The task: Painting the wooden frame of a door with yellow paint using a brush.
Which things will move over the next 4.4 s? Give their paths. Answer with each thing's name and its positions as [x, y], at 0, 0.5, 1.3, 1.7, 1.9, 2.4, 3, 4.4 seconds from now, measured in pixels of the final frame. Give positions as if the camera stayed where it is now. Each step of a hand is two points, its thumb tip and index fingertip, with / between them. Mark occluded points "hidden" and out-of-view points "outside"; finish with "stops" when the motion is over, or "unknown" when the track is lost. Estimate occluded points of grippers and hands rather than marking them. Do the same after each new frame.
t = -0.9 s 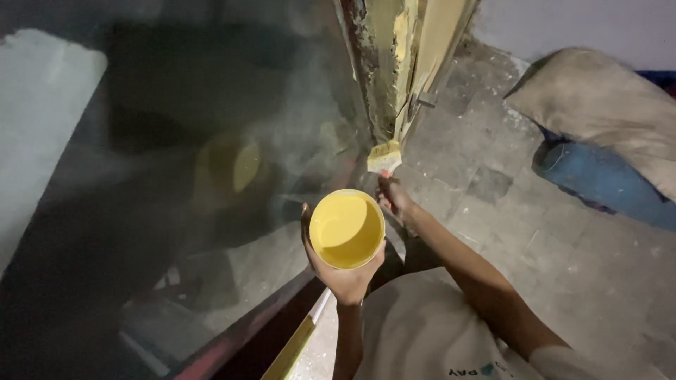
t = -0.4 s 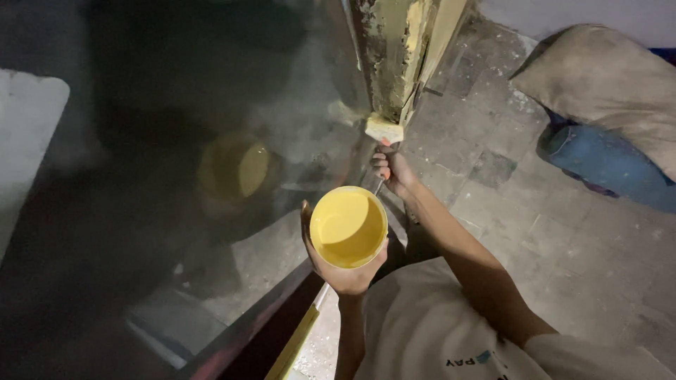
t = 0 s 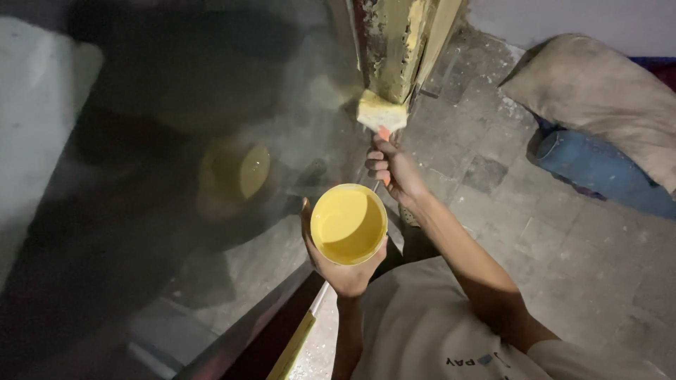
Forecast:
paintbrush with orange handle: [382, 120] [373, 81] [366, 129] [381, 143] [385, 139] [376, 133] [375, 94] [352, 117]
round tub of yellow paint: [349, 224] [348, 232] [349, 236] [351, 230] [354, 229] [351, 230] [351, 236] [340, 268]
left hand: [384, 229]/[306, 204] [386, 241]/[307, 212] [384, 243]/[310, 219] [388, 243]/[311, 214] [391, 241]/[316, 211] [386, 242]/[314, 211] [386, 249]/[312, 217] [377, 272]/[300, 250]
right hand: [376, 140]/[379, 145] [369, 116]/[374, 141] [363, 149]/[364, 159] [375, 154]/[375, 161] [379, 147]/[379, 153] [370, 146]/[371, 149] [366, 112]/[369, 124] [346, 143]/[348, 156]

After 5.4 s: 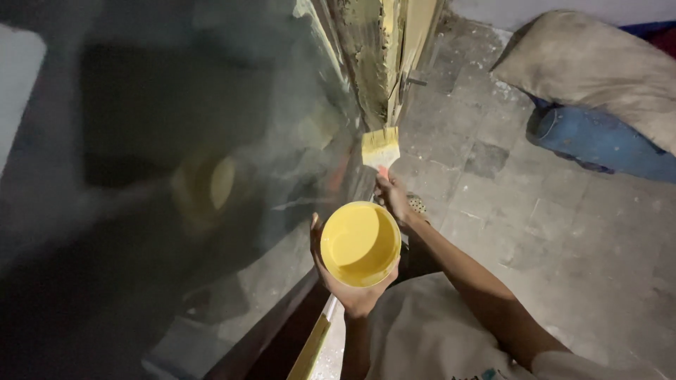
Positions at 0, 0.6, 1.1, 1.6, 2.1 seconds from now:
paintbrush with orange handle: [381, 156] [384, 134] [411, 124] [417, 105] [408, 121]
round tub of yellow paint: [360, 244] [360, 251] [378, 255] [392, 265] [397, 271]
left hand: [398, 258]/[320, 224] [398, 256]/[325, 222] [348, 282]/[293, 252] [435, 278]/[349, 232] [441, 285]/[352, 245]
right hand: [378, 174]/[377, 180] [381, 148]/[376, 151] [408, 134]/[405, 142] [424, 117]/[423, 126] [406, 145]/[401, 165]

